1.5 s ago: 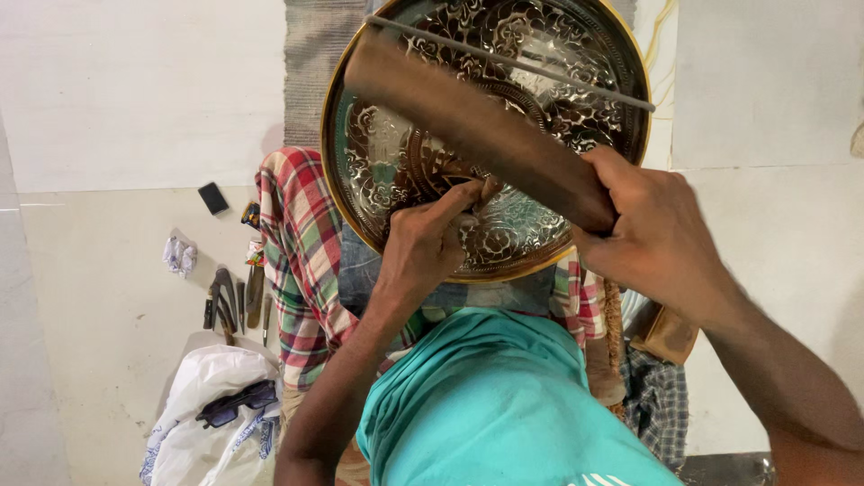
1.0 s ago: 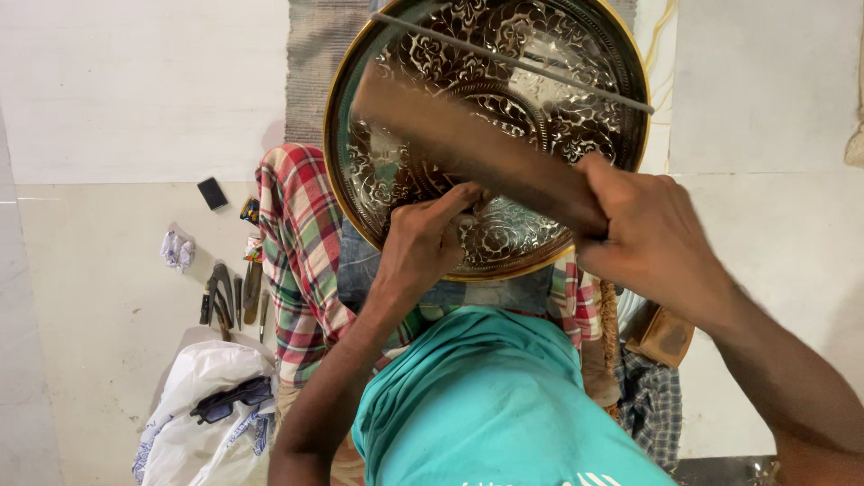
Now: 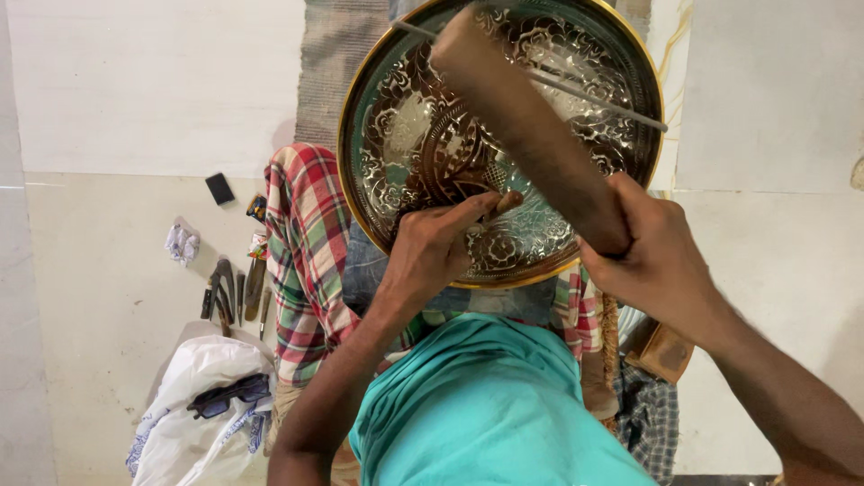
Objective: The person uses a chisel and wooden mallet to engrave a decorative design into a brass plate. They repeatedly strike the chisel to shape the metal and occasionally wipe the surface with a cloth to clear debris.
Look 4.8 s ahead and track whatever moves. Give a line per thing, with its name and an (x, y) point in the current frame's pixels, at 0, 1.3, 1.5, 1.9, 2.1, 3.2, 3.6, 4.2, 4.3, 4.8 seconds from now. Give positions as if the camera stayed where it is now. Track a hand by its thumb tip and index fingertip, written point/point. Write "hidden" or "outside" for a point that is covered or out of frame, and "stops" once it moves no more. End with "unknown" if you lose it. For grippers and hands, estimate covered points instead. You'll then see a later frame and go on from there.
wooden mallet stick: (535, 135) (576, 104) (494, 174) (577, 176) (584, 229) (536, 199) (554, 199) (596, 206) (558, 215) (632, 222)
small engraving chisel: (499, 204) (495, 199) (479, 212) (465, 191) (505, 202) (500, 219) (511, 220) (521, 224) stops
left hand: (457, 242)/(493, 190) (456, 234)/(485, 186) (455, 240)/(481, 188) (466, 214)/(480, 179) (466, 227)/(507, 186) (458, 228)/(510, 206) (454, 230)/(515, 207) stops
right hand: (594, 255)/(599, 218) (589, 219)/(606, 183) (592, 240)/(596, 199) (554, 276)/(570, 251) (533, 313)/(552, 292) (574, 274)/(591, 251) (577, 280)/(593, 262) (566, 282)/(585, 265) (567, 289)/(584, 274) (561, 284)/(582, 263)

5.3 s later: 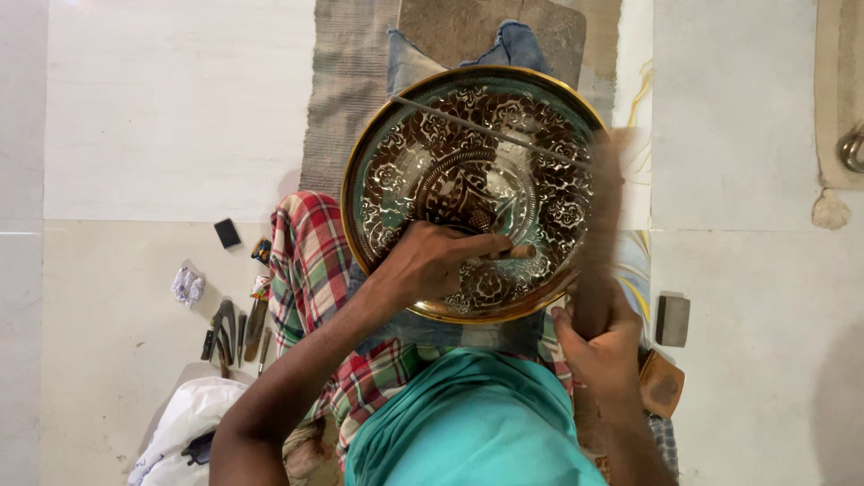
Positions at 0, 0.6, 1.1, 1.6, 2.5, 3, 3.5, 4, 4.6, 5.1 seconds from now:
wooden mallet stick: (599, 236) (608, 249) (605, 226) (471, 235) (446, 223) (467, 248) (463, 214) (479, 241) stops
small engraving chisel: (510, 252) (458, 241) (461, 255) (460, 278) (456, 273) (460, 285) (462, 270) (464, 278) stops
left hand: (457, 265)/(508, 239) (471, 266)/(464, 232) (466, 281)/(466, 245) (453, 284)/(463, 258) (448, 284)/(460, 269) (448, 283)/(454, 262) (450, 289)/(464, 265) (449, 294)/(462, 262) (451, 293)/(465, 261) (452, 284)/(463, 261)
right hand: (553, 312)/(573, 292) (549, 323)/(566, 307) (540, 311)/(556, 297) (556, 308)/(549, 253) (562, 287)/(548, 231) (575, 293)/(561, 250) (576, 291)/(563, 244) (577, 298)/(565, 244) (587, 301)/(572, 243) (582, 281)/(577, 237)

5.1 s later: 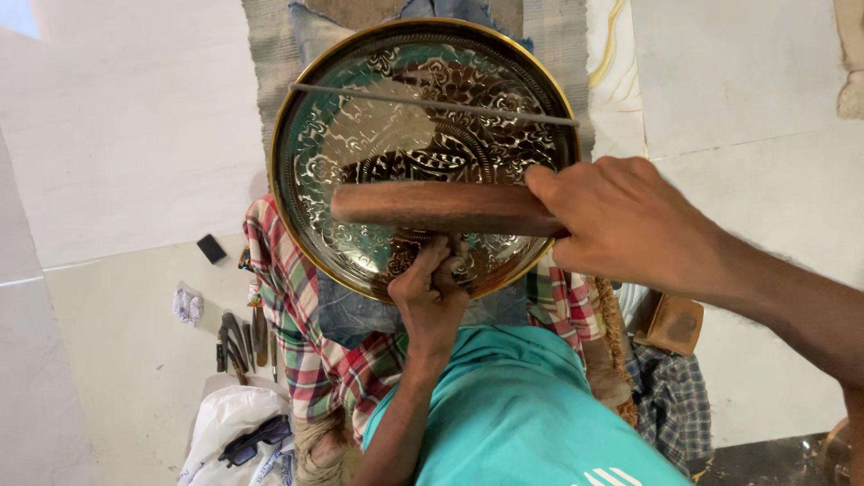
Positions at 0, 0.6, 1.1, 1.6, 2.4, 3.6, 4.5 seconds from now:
wooden mallet stick: (452, 208) (584, 234) (583, 253) (620, 220) (627, 228) (652, 264) (612, 229)
small engraving chisel: (455, 247) (496, 233) (516, 257) (525, 251) (529, 250) (524, 261) (524, 249)
left hand: (442, 258)/(447, 234) (470, 258)/(492, 221) (458, 264)/(523, 244) (459, 253)/(526, 237) (473, 245)/(535, 239) (478, 248)/(537, 253) (461, 255)/(526, 235)
right hand: (568, 235)/(555, 188) (532, 312)/(550, 294) (553, 320)/(571, 305) (571, 295)/(587, 286) (567, 296)/(585, 287) (559, 297)/(573, 290) (551, 306)/(567, 294)

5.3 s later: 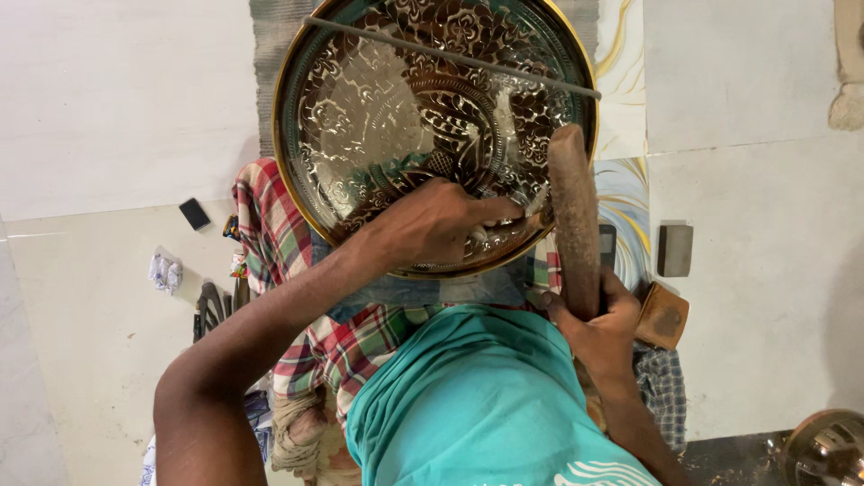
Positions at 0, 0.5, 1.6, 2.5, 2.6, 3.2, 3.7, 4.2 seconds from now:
wooden mallet stick: (575, 224) (656, 219) (615, 238) (573, 220) (582, 223) (485, 178) (448, 171) (440, 151)
small engraving chisel: (520, 224) (514, 234) (513, 241) (473, 195) (458, 200) (449, 213) stops
left hand: (468, 235)/(520, 213) (493, 248)/(517, 222) (478, 249)/(514, 230) (461, 222)/(482, 181) (453, 228)/(461, 183) (430, 221)/(451, 199) (426, 221)/(443, 204) (419, 219)/(442, 199)
right hand: (552, 297)/(569, 277) (564, 281)/(582, 274) (555, 284)/(566, 279) (546, 291)/(558, 262) (539, 292)/(557, 271) (556, 253)/(564, 206) (557, 239)/(552, 182) (550, 236)/(551, 190)

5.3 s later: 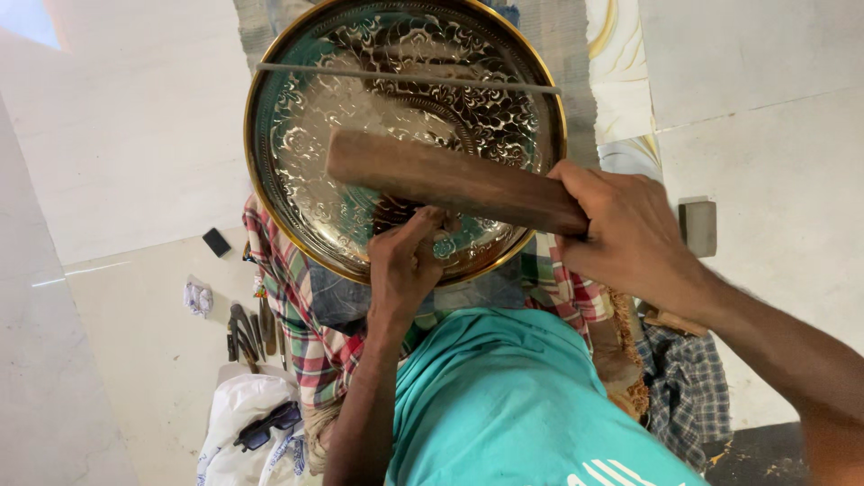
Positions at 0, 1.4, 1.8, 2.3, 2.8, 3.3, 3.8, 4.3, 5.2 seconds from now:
wooden mallet stick: (462, 184) (484, 178) (517, 190) (486, 192) (477, 197) (516, 184) (505, 203) (544, 205) (583, 202)
small engraving chisel: (445, 221) (454, 212) (471, 217) (456, 218) (450, 223) (466, 217) (467, 223) (486, 224) (482, 205)
left hand: (426, 243)/(446, 210) (428, 229)/(447, 195) (428, 247)/(461, 203) (432, 238)/(457, 209) (431, 241)/(463, 204) (436, 255)/(466, 204) (440, 256)/(467, 208) (434, 243)/(478, 205) (458, 228)/(487, 188)
right hand: (559, 245)/(562, 201) (578, 247)/(578, 204) (536, 271)/(551, 239) (556, 259)/(564, 224) (557, 259)/(558, 220) (559, 260)/(564, 227) (556, 273)/(563, 237) (553, 261)/(570, 220) (540, 282)/(556, 258)

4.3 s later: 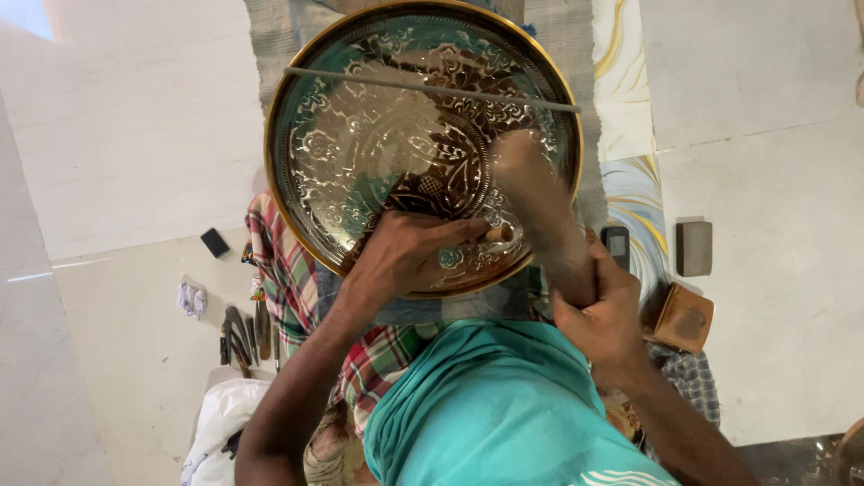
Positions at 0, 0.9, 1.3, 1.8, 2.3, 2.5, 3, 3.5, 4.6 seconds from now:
wooden mallet stick: (547, 219) (584, 217) (619, 233) (649, 206) (592, 210) (595, 212) (629, 216) (661, 235) (638, 205)
small engraving chisel: (490, 235) (489, 216) (527, 234) (533, 224) (528, 224) (528, 225) (531, 230) (532, 232) (527, 208)
left hand: (437, 252)/(484, 216) (463, 238)/(496, 199) (466, 226)/(529, 217) (479, 220)/(540, 212) (482, 215)/(547, 214) (485, 219)/(544, 216) (485, 223)/(542, 220) (485, 217)/(544, 221) (480, 213)/(530, 194)
right hand: (554, 275)/(572, 235) (540, 295)/(555, 272) (557, 299)/(569, 287) (573, 274)/(591, 267) (574, 274)/(591, 269) (572, 275)/(589, 267) (570, 277)/(582, 264) stops

